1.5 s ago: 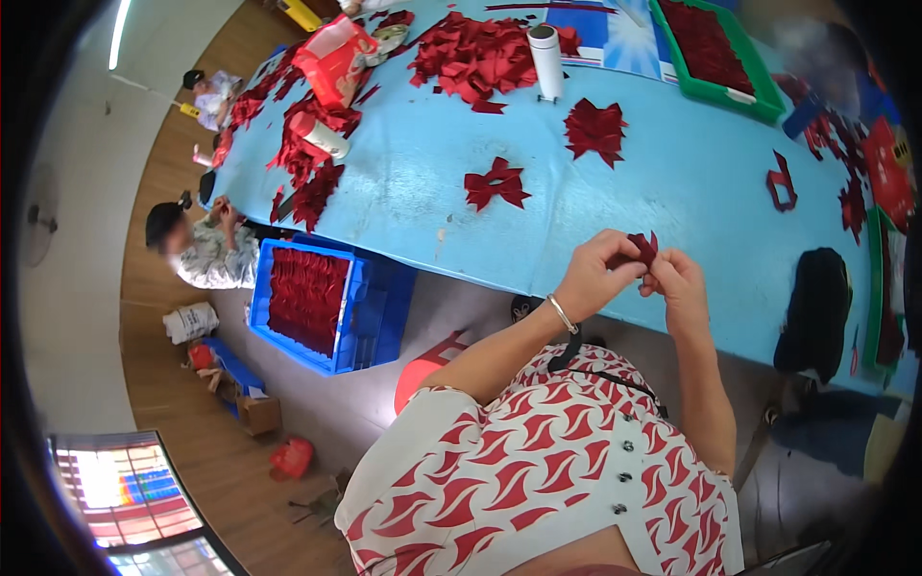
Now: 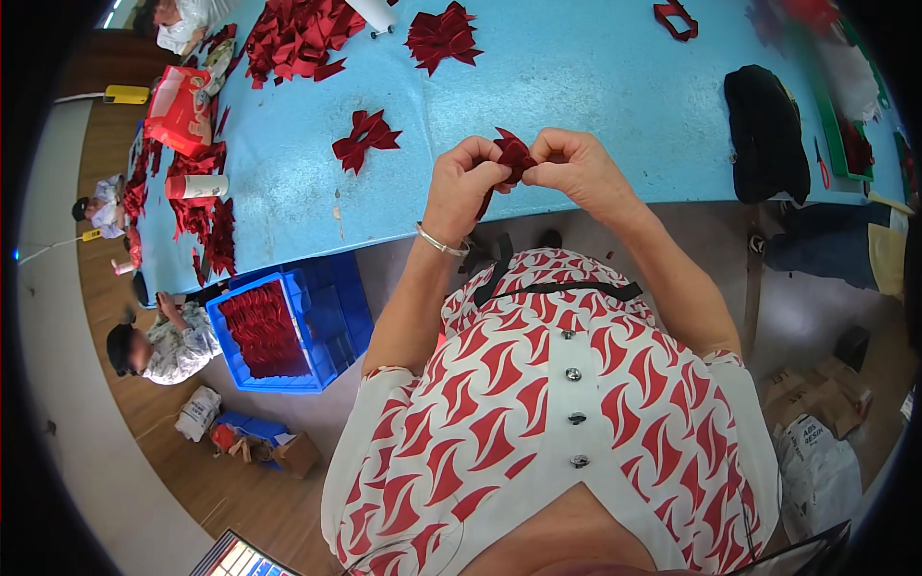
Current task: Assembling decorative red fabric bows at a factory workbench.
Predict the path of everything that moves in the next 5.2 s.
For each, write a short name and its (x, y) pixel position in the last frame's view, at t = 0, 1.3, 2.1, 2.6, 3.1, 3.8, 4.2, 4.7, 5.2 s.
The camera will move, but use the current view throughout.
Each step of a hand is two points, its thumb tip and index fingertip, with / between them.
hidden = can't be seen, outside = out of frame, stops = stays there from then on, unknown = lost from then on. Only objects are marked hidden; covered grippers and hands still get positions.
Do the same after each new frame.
dark red fabric bow: (513, 156) (496, 177) (519, 155) (527, 155) (537, 158) (560, 151) (581, 147) (594, 135) (601, 123)
left hand: (502, 164)/(502, 161) (475, 179)/(479, 162) (507, 155)/(514, 144) (518, 155)/(525, 145) (528, 157)/(534, 147) (555, 146)/(555, 141) (568, 144)/(568, 137) (582, 133)/(582, 124) (581, 121)/(583, 114)
right hand: (530, 171)/(534, 171) (521, 175)/(520, 171) (560, 156)/(560, 146) (562, 158)/(560, 148) (579, 153)/(581, 145) (596, 153)/(599, 141) (613, 147)/(614, 142) (646, 136)/(646, 117) (640, 126)/(640, 112)

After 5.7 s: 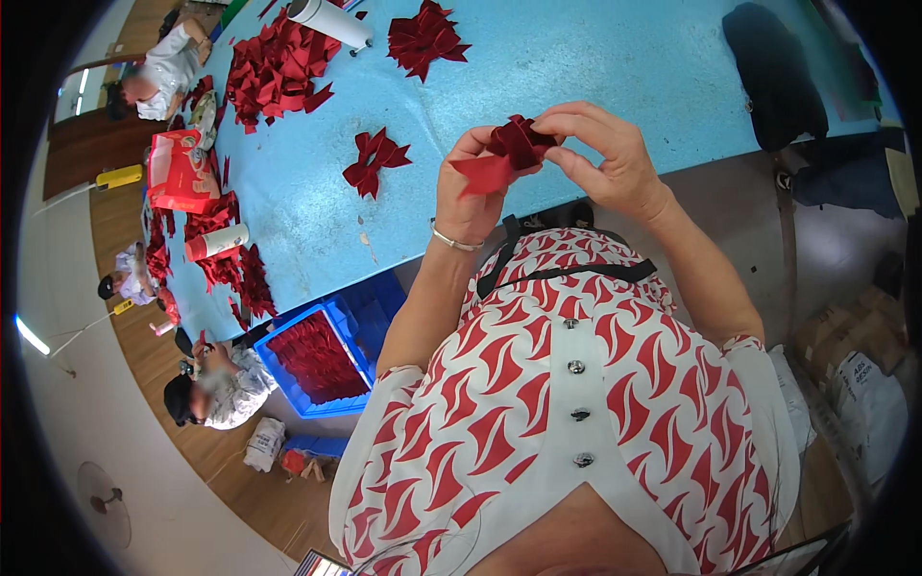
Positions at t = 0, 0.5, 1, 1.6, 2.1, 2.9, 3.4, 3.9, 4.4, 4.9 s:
dark red fabric bow: (514, 147) (483, 164) (447, 171) (441, 182) (438, 154) (480, 134) (477, 158) (424, 194) (399, 222) (391, 233)
left hand: (503, 153)/(508, 131) (465, 156)/(481, 148) (438, 170)/(444, 159) (440, 174)/(442, 166) (429, 154)/(431, 143) (467, 128)/(468, 116) (470, 155)/(473, 144) (417, 194)/(420, 184) (397, 223)/(399, 210) (387, 230)/(388, 222)
right hand: (562, 153)/(548, 135) (509, 158)/(499, 147) (453, 167)/(452, 165) (442, 194)/(437, 185) (471, 171)/(463, 174) (518, 143)/(519, 130) (500, 157)/(500, 155) (438, 187)/(433, 179) (409, 221)/(406, 216) (384, 213)/(389, 212)

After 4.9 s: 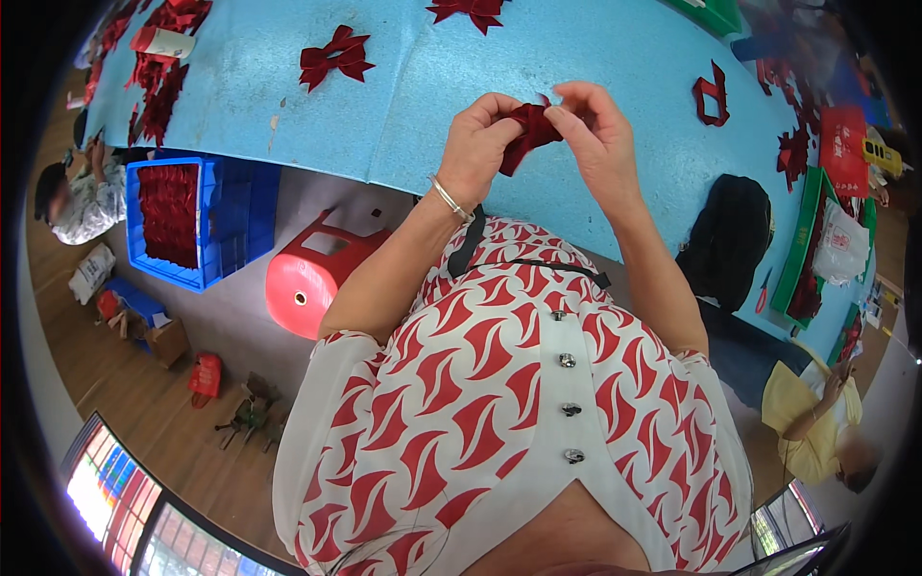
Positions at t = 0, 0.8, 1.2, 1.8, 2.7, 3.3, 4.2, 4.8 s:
dark red fabric bow: (530, 130) (548, 119) (559, 113) (566, 110) (608, 120) (615, 123) (593, 125) (587, 129)
left hand: (521, 123)/(527, 116) (530, 111)/(540, 100) (544, 104)/(549, 96) (547, 104)/(553, 94) (594, 110)/(596, 102) (594, 108)/(599, 101) (575, 114)/(584, 106) (572, 116)/(581, 107)
right hand: (565, 107)/(555, 109) (584, 124)/(587, 119) (582, 124)/(587, 119) (598, 120)/(588, 125) (641, 120)/(626, 119) (650, 126)/(642, 117) (620, 143)/(618, 107) (612, 146)/(623, 139)

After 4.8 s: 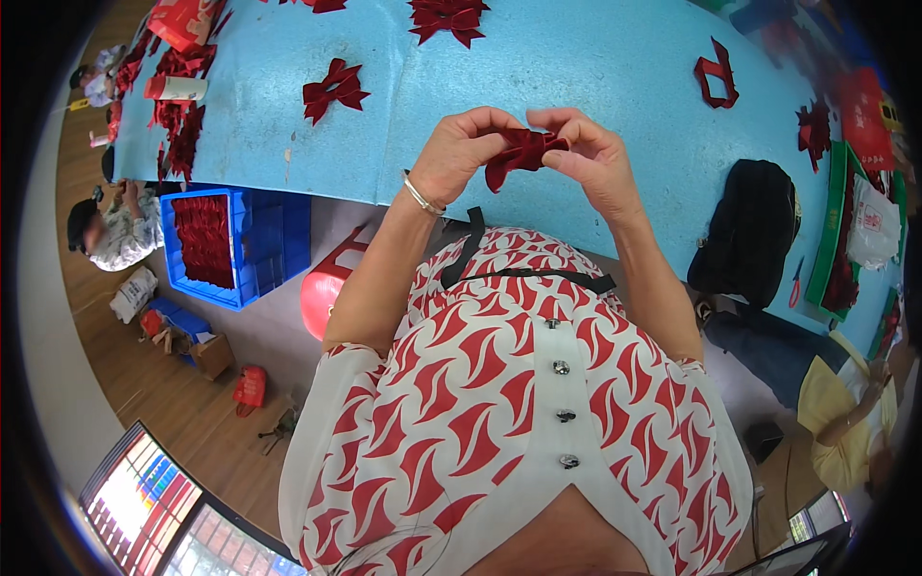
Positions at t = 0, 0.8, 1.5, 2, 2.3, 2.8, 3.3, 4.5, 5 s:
dark red fabric bow: (523, 150) (514, 149) (535, 139) (585, 124) (569, 129) (566, 131) (582, 134) (568, 137) (574, 140)
left hand: (507, 139)/(517, 128) (495, 150)/(478, 134) (516, 128)/(513, 124) (542, 107)/(541, 103) (534, 117)/(533, 113) (545, 119)/(546, 116) (563, 117)/(562, 116) (539, 120)/(537, 114) (543, 126)/(539, 119)
right hand: (549, 162)/(559, 153) (540, 151)/(547, 146) (565, 149)/(575, 145) (637, 143)/(638, 105) (610, 132)/(610, 102) (619, 131)/(620, 113) (622, 144)/(623, 129) (601, 152)/(605, 150) (617, 148)/(615, 137)

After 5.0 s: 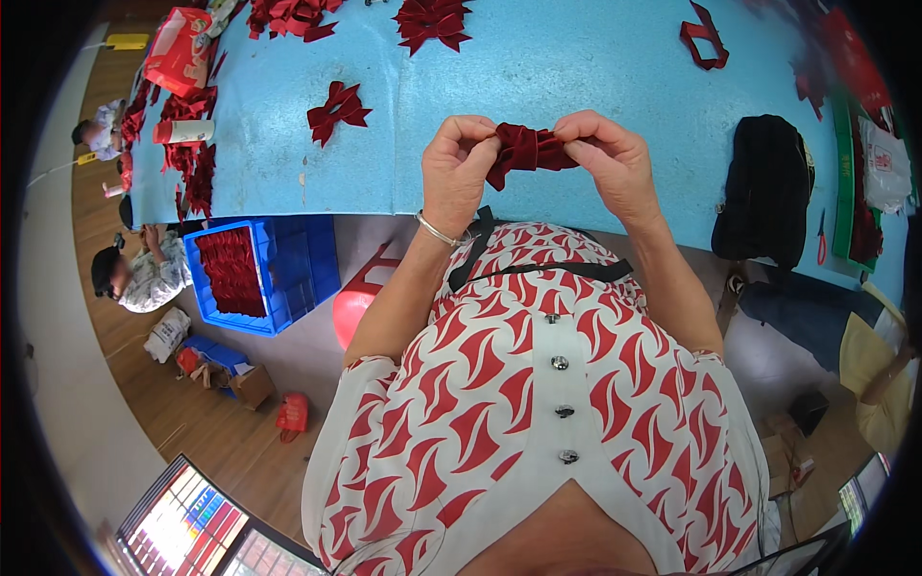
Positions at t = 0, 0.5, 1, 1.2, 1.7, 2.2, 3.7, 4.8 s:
left hand: (495, 141)/(489, 135) (493, 149)/(489, 144) (496, 142)/(492, 140) (500, 141)/(498, 137) (517, 136)/(516, 128) (497, 141)/(491, 137) (487, 149)/(485, 139) (514, 150)/(518, 141)
right hand: (570, 150)/(565, 140) (569, 160)/(566, 153) (572, 156)/(570, 138) (566, 164)/(564, 131) (568, 167)/(558, 127) (563, 160)/(555, 131) (540, 156)/(543, 153) (561, 165)/(557, 147)

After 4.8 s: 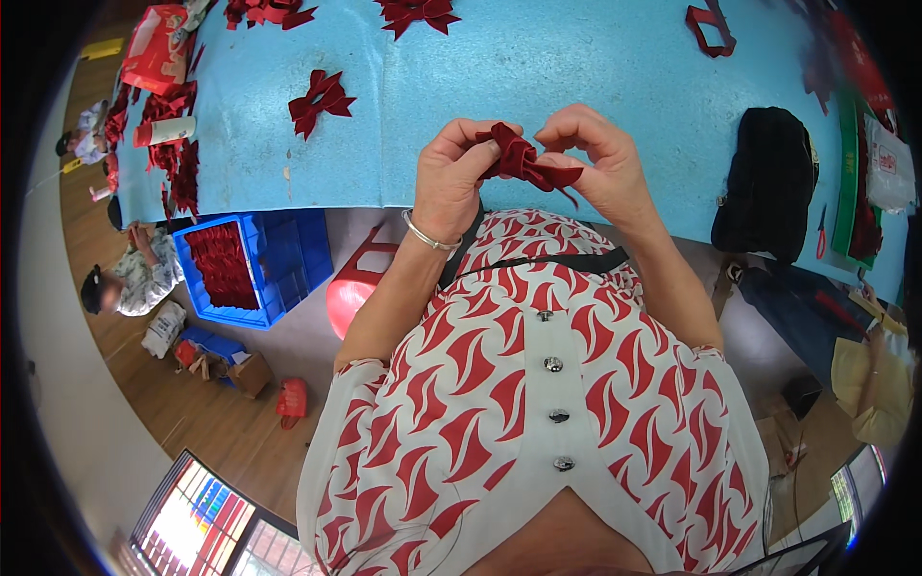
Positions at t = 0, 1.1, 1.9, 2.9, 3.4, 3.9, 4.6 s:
dark red fabric bow: (519, 158) (558, 161) (556, 151) (515, 154) (513, 150) (511, 158) (518, 157)
left hand: (493, 142)/(498, 132) (533, 156)/(520, 150) (530, 151)/(524, 143) (485, 151)/(489, 143) (495, 172)/(490, 165) (490, 156)/(483, 153) (509, 161)/(519, 137)
right hand: (548, 158)/(544, 138) (580, 148)/(576, 146) (604, 128)/(603, 115) (551, 156)/(545, 150) (543, 157)/(535, 151) (543, 149)/(531, 153) (549, 145)/(540, 154)

